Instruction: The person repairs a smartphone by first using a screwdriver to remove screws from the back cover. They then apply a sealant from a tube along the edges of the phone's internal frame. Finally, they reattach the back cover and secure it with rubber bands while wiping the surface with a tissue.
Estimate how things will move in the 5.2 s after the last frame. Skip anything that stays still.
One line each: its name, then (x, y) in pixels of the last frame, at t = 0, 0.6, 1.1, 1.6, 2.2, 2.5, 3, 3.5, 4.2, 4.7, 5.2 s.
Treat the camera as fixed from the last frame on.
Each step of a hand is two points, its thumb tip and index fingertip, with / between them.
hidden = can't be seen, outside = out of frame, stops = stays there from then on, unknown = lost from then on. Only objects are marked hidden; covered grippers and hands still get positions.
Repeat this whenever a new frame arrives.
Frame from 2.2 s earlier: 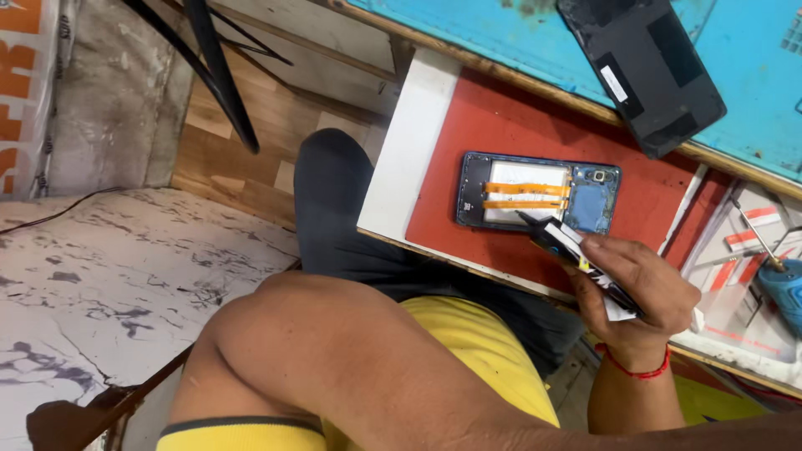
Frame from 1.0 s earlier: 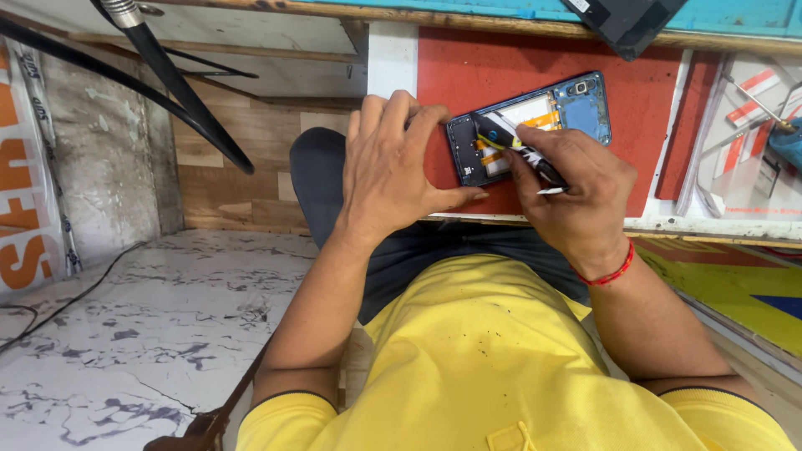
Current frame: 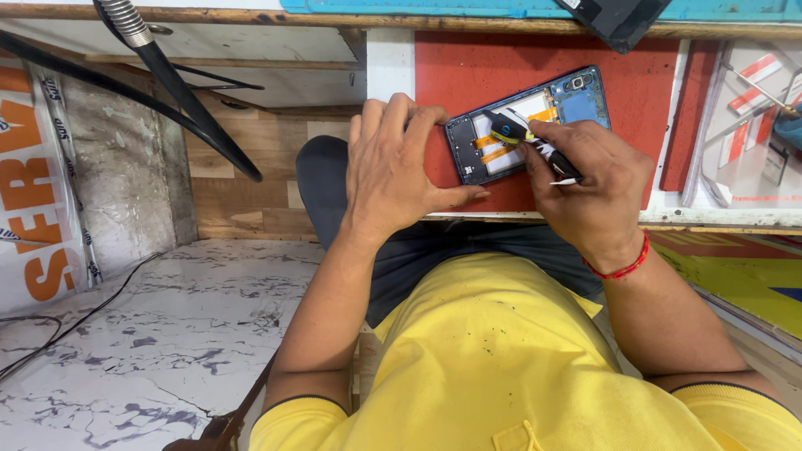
black and yellow glue tube: (533, 142) (539, 139) (563, 132) (592, 128) (617, 121) (635, 116) (644, 106) (661, 105) (679, 131) (676, 130) (663, 129)
smartphone body: (528, 125) (538, 122) (544, 122) (562, 122) (574, 122) (579, 124) (596, 120) (624, 104) stops
left hand: (483, 196)/(441, 122) (489, 194)/(443, 119) (488, 193)/(444, 118) (496, 196)/(451, 123) (497, 198)/(453, 124) (497, 199)/(451, 126) (489, 196)/(449, 121) (486, 194)/(441, 113) (799, 191)/(744, 125) (621, 165)/(578, 136) (490, 118)/(450, 107)
right hand: (524, 147)/(534, 125) (529, 143)/(539, 122) (551, 136)/(565, 118) (581, 131)/(597, 113) (605, 120)/(622, 107) (625, 115)/(644, 105) (632, 108)/(649, 93) (649, 110)/(668, 93) (660, 134)/(682, 102) (658, 131)/(686, 100) (650, 129)/(674, 105)

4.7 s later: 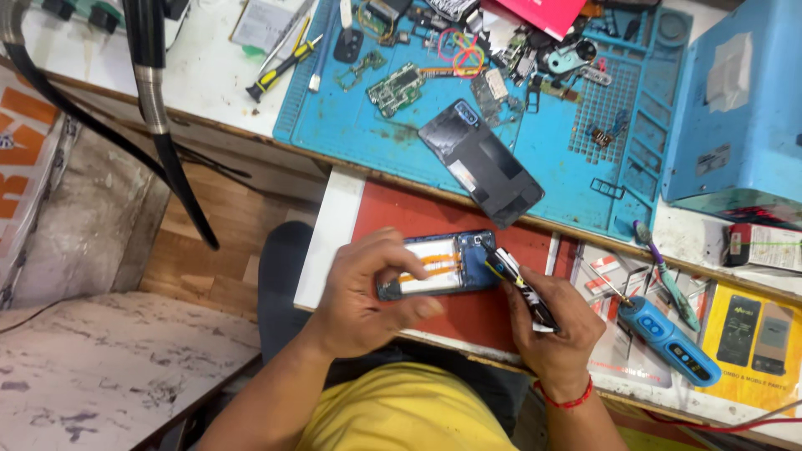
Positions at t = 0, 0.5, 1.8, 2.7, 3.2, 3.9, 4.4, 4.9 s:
black and yellow glue tube: (521, 287) (517, 283) (511, 268) (510, 268) (513, 276) (514, 284) (507, 260) (513, 265)
smartphone body: (436, 264) (436, 264) (417, 270) (425, 269) (429, 269) (427, 265) (422, 263) (420, 266)
left hand: (435, 308)/(418, 277) (387, 243)/(361, 227) (419, 299)/(385, 229) (411, 297)/(391, 233) (413, 303)/(389, 237) (413, 292)/(389, 229) stops
right hand: (512, 284)/(526, 267) (510, 281)/(523, 268) (505, 266)/(514, 260) (508, 270)/(515, 265) (509, 277)/(518, 263) (507, 285)/(517, 272) (501, 259)/(510, 249) (509, 266)/(513, 260)

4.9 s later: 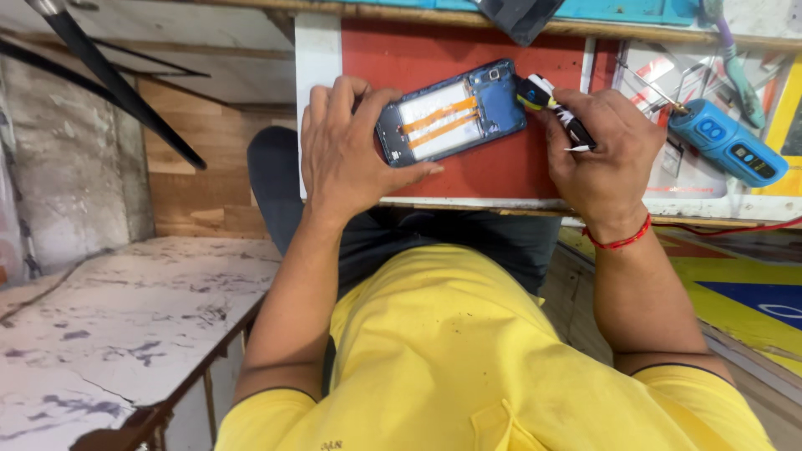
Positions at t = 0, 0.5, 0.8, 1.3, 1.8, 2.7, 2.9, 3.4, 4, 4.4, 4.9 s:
black and yellow glue tube: (556, 110) (553, 101) (542, 96) (557, 120) (564, 151) (559, 118) (562, 127) (567, 160) (543, 169) (522, 175) (502, 181)
left hand: (433, 174)/(393, 101) (434, 173)/(391, 101) (436, 176)/(393, 101) (433, 175)/(394, 103) (431, 172)/(393, 102) (429, 177)/(394, 103) (429, 175)/(393, 105) (424, 182)/(393, 98) (415, 176)/(389, 94) stops
right hand: (550, 114)/(557, 103) (551, 106)/(555, 96) (543, 99)/(548, 88) (559, 126)/(560, 113) (563, 154)/(563, 146) (563, 126)/(562, 113) (568, 136)/(564, 125) (563, 164)/(564, 154) (542, 172)/(542, 163) (518, 176)/(520, 167) (496, 182)/(499, 172)

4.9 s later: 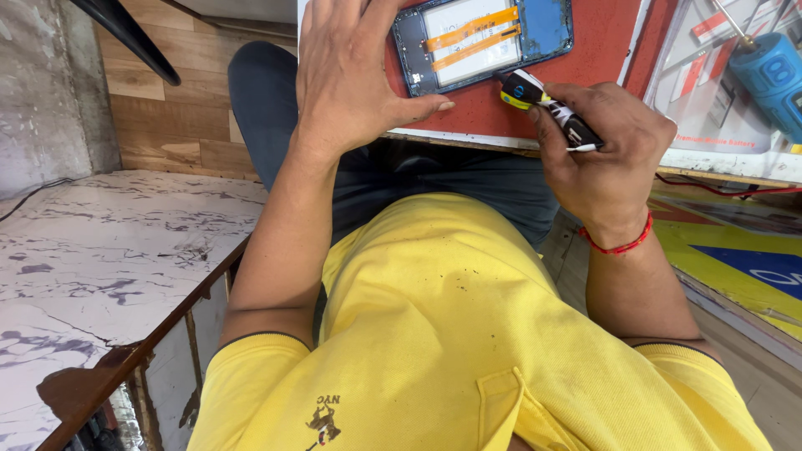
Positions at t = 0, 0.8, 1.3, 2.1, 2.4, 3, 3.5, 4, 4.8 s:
black and yellow glue tube: (551, 106) (513, 119) (492, 123) (497, 115) (537, 120) (507, 126) (520, 125) (533, 122) (571, 112)
right hand: (543, 109)/(551, 95) (502, 120)/(513, 106) (479, 127)/(491, 111) (490, 120)/(495, 100) (519, 120)/(533, 105) (495, 126)/(507, 111) (507, 126)/(519, 106) (525, 125)/(534, 108) (562, 111)/(571, 99)

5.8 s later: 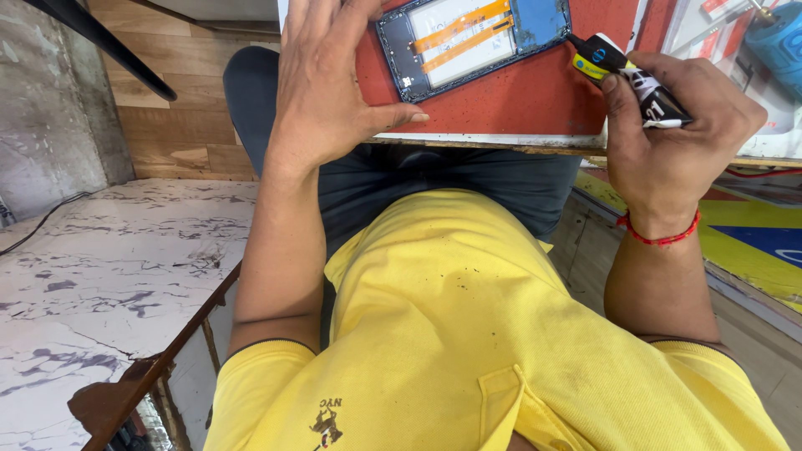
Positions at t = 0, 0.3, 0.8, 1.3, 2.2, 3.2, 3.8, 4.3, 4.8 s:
black and yellow glue tube: (630, 75) (627, 55) (613, 20) (651, 69) (460, 146) (473, 137) (476, 139) stops
smartphone body: (472, 38) (474, 37) (469, 33) (473, 43) (475, 77) stops
small black glue cap: hidden hidden hidden hidden hidden (545, 114) (546, 114) (547, 114) (516, 139)
left hand: (417, 119)/(390, 8) (417, 122)/(393, 1) (415, 124)/outside (429, 139)/(390, 3) (429, 102)/(448, 118) (519, 145)/(495, 104) (514, 149)/(493, 114) (513, 150)/(493, 117) (494, 158)/(486, 112)
right hand: (621, 86)/(631, 73) (624, 68)/(630, 51) (613, 42)/(615, 19) (645, 73)/(653, 50) (507, 118)/(509, 92) (555, 117)/(562, 86) (553, 118)/(552, 104) (555, 119)/(549, 105) (522, 137)/(524, 117)

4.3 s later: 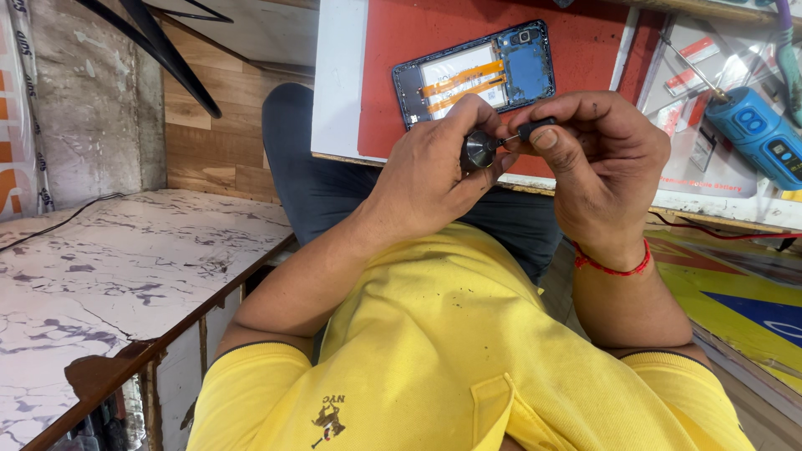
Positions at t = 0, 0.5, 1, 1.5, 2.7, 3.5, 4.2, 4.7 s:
black and yellow glue tube: (479, 150) (481, 153) outside hidden hidden hidden hidden hidden
smartphone body: (472, 75) (472, 75) (472, 75) (472, 75) (499, 57) (499, 55) (504, 67) (480, 96)
phone back cover, blue with black inside: (563, 3) (563, 3) (563, 3) outside (492, 63) (493, 62) (500, 70) (488, 95)
small black glue cap: (536, 128) (510, 147) hidden hidden hidden hidden hidden hidden
left hand: (510, 161)/(493, 131) (493, 168)/(488, 127) outside outside (468, 118)/(479, 42) (471, 118)/(476, 53) (477, 123)/(487, 51) (471, 114)/(473, 92)
right hand: (542, 130)/(539, 121) (515, 145)/(517, 128) (522, 86)/(559, 41) (651, 5)/(631, 4) (521, 111)/(539, 69) (516, 109)/(535, 71) (525, 103)/(590, 10) (518, 88)/outside

